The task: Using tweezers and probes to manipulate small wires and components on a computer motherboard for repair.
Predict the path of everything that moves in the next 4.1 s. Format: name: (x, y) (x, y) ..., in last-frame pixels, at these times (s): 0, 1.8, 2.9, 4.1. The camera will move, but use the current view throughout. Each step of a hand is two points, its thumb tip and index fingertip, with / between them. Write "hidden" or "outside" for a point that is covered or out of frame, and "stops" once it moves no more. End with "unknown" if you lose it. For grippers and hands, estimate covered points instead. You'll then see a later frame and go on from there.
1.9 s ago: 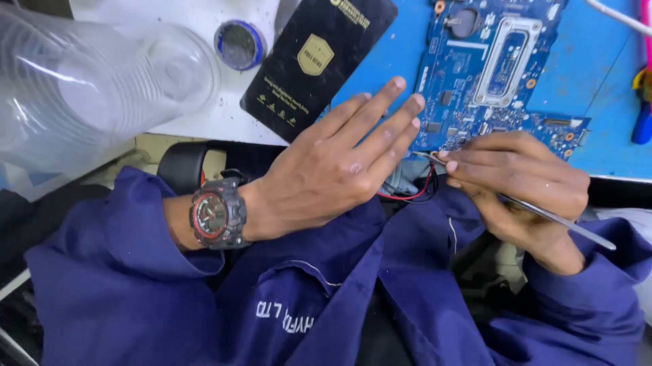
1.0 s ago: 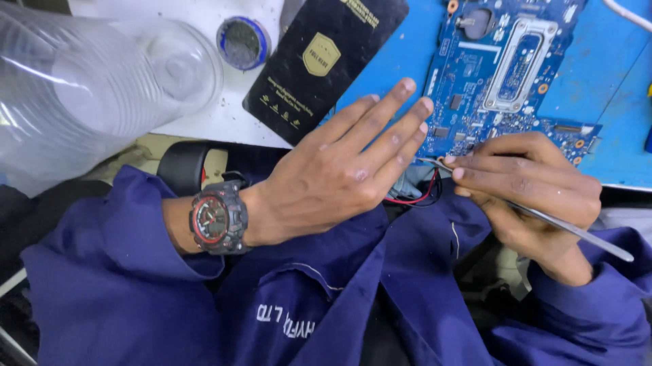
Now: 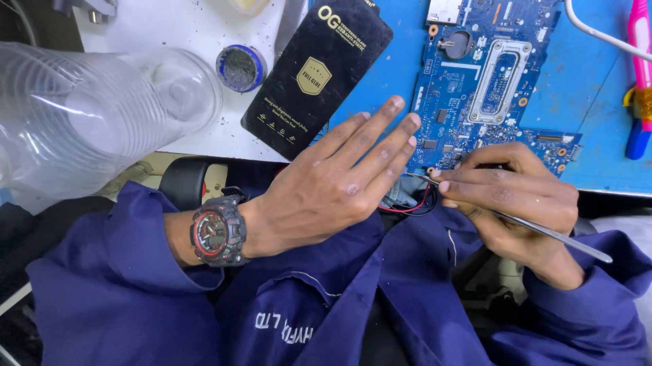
metal tweezers: (511, 218) (559, 294) (564, 328) (544, 234)
right hand: (442, 194)/(440, 191) (534, 307)/(516, 290) (553, 327)/(555, 323) (477, 193)/(482, 181)

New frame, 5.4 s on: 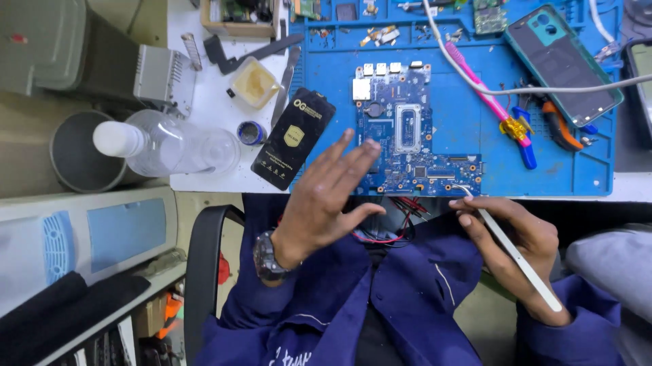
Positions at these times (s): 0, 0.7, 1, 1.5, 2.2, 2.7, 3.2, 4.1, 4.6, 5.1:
metal tweezers: (508, 247) (405, 173) (401, 177) (398, 180) (395, 174) (396, 179) (405, 183) (408, 190) (423, 208) (383, 198)
left hand: (389, 213)/(377, 148) (364, 164)/(352, 135) (362, 162)/(350, 135) (357, 165)/(344, 137) (367, 187)/(350, 134) (359, 179)/(350, 135) (371, 183)/(353, 139) (338, 237)/(335, 221) (323, 240)/(319, 224) (346, 197)/(340, 179)
right hand: (461, 219)/(465, 203) (366, 179)/(368, 175) (362, 180)/(364, 182) (360, 181)/(362, 183) (367, 169)/(359, 178) (366, 177)/(358, 182) (373, 178)/(364, 184) (382, 189)/(369, 187) (399, 211)/(381, 196) (403, 209)/(394, 200)

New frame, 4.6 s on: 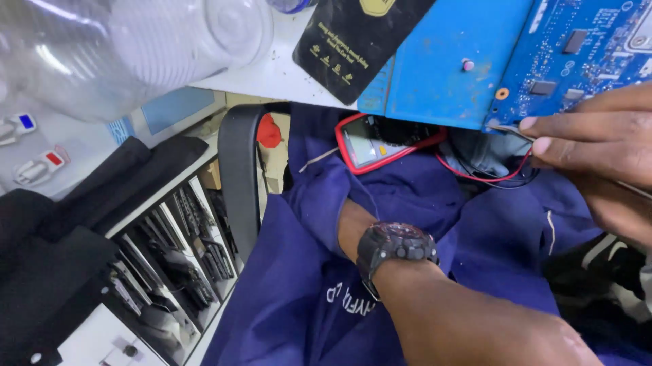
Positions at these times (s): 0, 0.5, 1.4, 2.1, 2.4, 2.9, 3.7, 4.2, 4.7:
metal tweezers: (619, 184) (531, 139) outside (648, 228) outside (648, 222) outside stops
left hand: (410, 215)/(409, 194) (488, 187)/(487, 153) (503, 136)/(527, 78) (511, 137)/(527, 87) (510, 135)/(526, 94) (508, 124)/(527, 89) (504, 133)/(530, 88) (503, 136)/(526, 84) (500, 139)/(524, 93)
right hand: (556, 169)/(529, 135) (568, 171)/(555, 150) (572, 172)/(552, 157) (548, 174)/(528, 162) (560, 170)/(532, 162) (557, 174)/(530, 158) (565, 182)/(537, 159) (574, 176)/(544, 152) (567, 178)/(544, 155)

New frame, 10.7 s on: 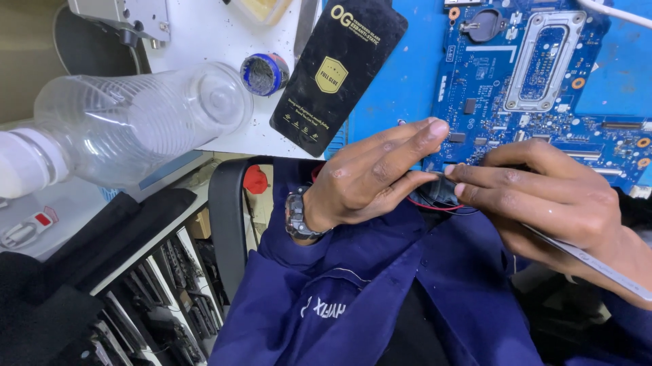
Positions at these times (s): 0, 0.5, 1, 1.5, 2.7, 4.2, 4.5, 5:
metal tweezers: (544, 236) (541, 235) (543, 233) (539, 228) (541, 228) (538, 230) (539, 235) (526, 243)
right hand: (478, 203)/(456, 191) (480, 204)/(456, 192) (481, 199)/(457, 185) (471, 193)/(459, 182) (472, 196)/(457, 186) (467, 196)/(456, 187) (471, 193)/(458, 193) (457, 207)/(449, 207)

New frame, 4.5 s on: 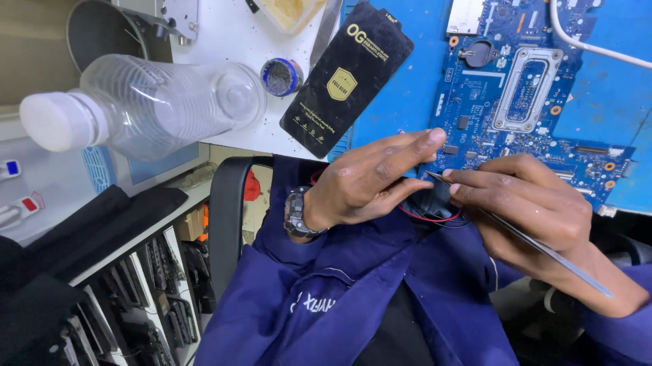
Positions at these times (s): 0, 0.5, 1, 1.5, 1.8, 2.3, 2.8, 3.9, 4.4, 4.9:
metal tweezers: (520, 234) (508, 240) (506, 241) (504, 237) (506, 234) (505, 238) (505, 235) (507, 231) stops
left hand: (431, 184)/(430, 147) (428, 186)/(429, 145) (430, 186)/(424, 153) (434, 186)/(426, 154) (436, 185)/(427, 152) (436, 184)/(418, 152) (437, 186)/(426, 153) (438, 187)/(416, 157) (440, 183)/(425, 150) (435, 182)/(428, 150)
right hand: (462, 195)/(451, 194) (449, 206)/(442, 206) (448, 208)/(439, 210) (452, 204)/(441, 207) (449, 200)/(443, 203) (449, 207)/(440, 209) (452, 202)/(441, 206) (449, 199)/(443, 204) (449, 203)/(438, 206) (450, 203)/(442, 203)

